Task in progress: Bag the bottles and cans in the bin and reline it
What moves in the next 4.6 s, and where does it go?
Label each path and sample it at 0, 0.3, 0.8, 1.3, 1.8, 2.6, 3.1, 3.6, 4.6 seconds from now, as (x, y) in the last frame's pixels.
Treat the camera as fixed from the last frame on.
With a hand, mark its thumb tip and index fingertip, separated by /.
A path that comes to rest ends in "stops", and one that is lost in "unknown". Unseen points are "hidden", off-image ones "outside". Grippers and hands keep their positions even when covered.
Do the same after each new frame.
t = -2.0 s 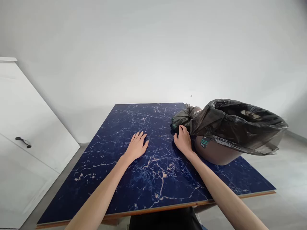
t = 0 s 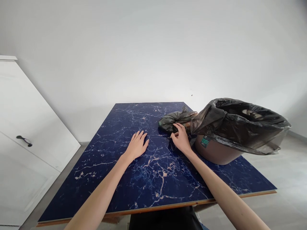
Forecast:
black plastic trash bag: (177, 121) (175, 122) (175, 122) (173, 123) (164, 125) (155, 131) (155, 133) stops
right hand: (173, 133)/(172, 124) (172, 133)/(171, 124) (175, 132)/(179, 121) (172, 134)/(173, 123) (164, 140)/(162, 127) (167, 133)/(160, 134) (161, 139)/(157, 140) (163, 136)/(159, 137) (169, 132)/(169, 125)

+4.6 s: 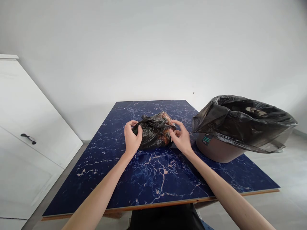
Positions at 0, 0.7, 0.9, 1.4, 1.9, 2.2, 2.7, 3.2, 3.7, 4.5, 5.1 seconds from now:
black plastic trash bag: (153, 131) (154, 131) (153, 132) (153, 131) (159, 147) (161, 155) (150, 145) (150, 147) (148, 143) (151, 139) (150, 143)
left hand: (140, 126)/(137, 123) (142, 126)/(142, 126) (137, 124)/(136, 125) (130, 121)/(129, 123) (149, 156)/(157, 153) (150, 168)/(152, 173) (135, 158)/(137, 149) (141, 154)/(148, 142) (142, 147)/(138, 128) (145, 146)/(141, 133) (135, 146)/(132, 138)
right hand: (170, 129)/(169, 122) (164, 133)/(165, 133) (167, 129)/(168, 130) (180, 132)/(180, 134) (186, 179)/(179, 179) (186, 192)/(180, 180) (159, 167)/(149, 163) (167, 148)/(158, 129) (161, 145)/(153, 136) unknown

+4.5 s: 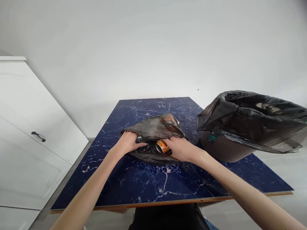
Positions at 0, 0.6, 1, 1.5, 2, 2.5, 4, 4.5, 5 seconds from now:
black plastic trash bag: (153, 137) (152, 141) (152, 139) (151, 143) (149, 143) (150, 144) (150, 142) (149, 147) (148, 149)
clear bottle with teal cap: (143, 139) (143, 140) (145, 140) (130, 126) (89, 123) (101, 125) (103, 123) stops
clear bottle with teal cap: hidden hidden hidden hidden hidden hidden (147, 129) (140, 127) (115, 131)
left hand: (147, 144)/(144, 130) (137, 144)/(135, 136) (137, 146)/(134, 136) (122, 125)/(115, 115) (78, 102)/(68, 101) (98, 109)/(92, 109) (140, 130)/(138, 128) (133, 117)/(130, 103) unknown

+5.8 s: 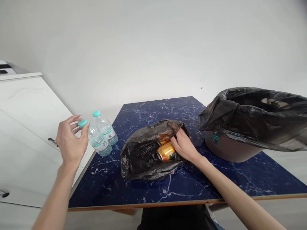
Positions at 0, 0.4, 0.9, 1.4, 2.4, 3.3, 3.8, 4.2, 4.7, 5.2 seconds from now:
black plastic trash bag: (152, 151) (150, 150) (149, 145) (151, 145) (158, 149) stops
orange soda can: (166, 152) (166, 152) (168, 152) (167, 149) (114, 134) (120, 140) (115, 140) stops
orange soda can: (165, 140) (165, 140) (165, 140) (165, 140) (165, 140) (165, 140) (165, 138) (165, 140) (167, 140) (170, 145)
left hand: (89, 124)/(78, 115) (92, 126)/(78, 115) (162, 161)/(170, 151) (168, 159)/(165, 144) (116, 137)/(100, 121) (124, 139)/(111, 127) (132, 152)/(128, 143) (128, 152)/(123, 143) (129, 151)/(126, 144) (125, 150)/(121, 145)
right hand: (171, 135)/(167, 128) (172, 137)/(167, 133) (172, 136)/(169, 136) (170, 138)/(167, 137) (176, 131)/(174, 128) (175, 132)/(173, 130) (170, 140)/(165, 132) (172, 142)/(165, 136) (173, 142)/(166, 136) (168, 153)/(163, 137)

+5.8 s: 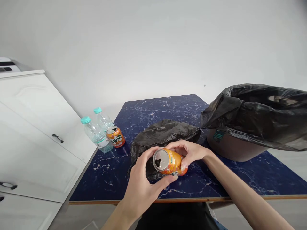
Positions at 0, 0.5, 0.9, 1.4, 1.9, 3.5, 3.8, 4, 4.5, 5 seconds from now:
black plastic trash bag: (161, 142) (161, 142) (161, 142) (161, 142) (161, 142) hidden hidden (248, 187) (187, 181) (161, 177)
orange soda can: (170, 162) (92, 157) (90, 156) (93, 155) stops
left hand: (174, 174)/(160, 150) (94, 156)/(77, 148) (96, 151)/(80, 148) (100, 150)/(83, 147) (102, 151)/(79, 147) (152, 154)/(152, 150) (168, 148)/(166, 146) (191, 156)/(189, 154) (144, 146)/(140, 145) (156, 177)/(157, 153)
right hand: (182, 172)/(161, 155) (174, 157)/(160, 150) (172, 155)/(160, 150) stops

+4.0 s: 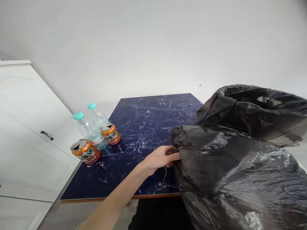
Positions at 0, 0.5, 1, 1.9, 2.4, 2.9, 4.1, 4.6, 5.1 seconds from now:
black plastic trash bag: (237, 179) (181, 176) (156, 173) (160, 173) (157, 170) (165, 152) (159, 151) (159, 159) (156, 152)
left hand: (186, 153)/(183, 151) (139, 143)/(136, 143) (151, 173)/(153, 150) (135, 156)/(138, 144) (125, 170)/(133, 155) (128, 158)/(123, 142) (127, 163)/(127, 145) (130, 188)/(135, 175) (132, 168)/(142, 160)

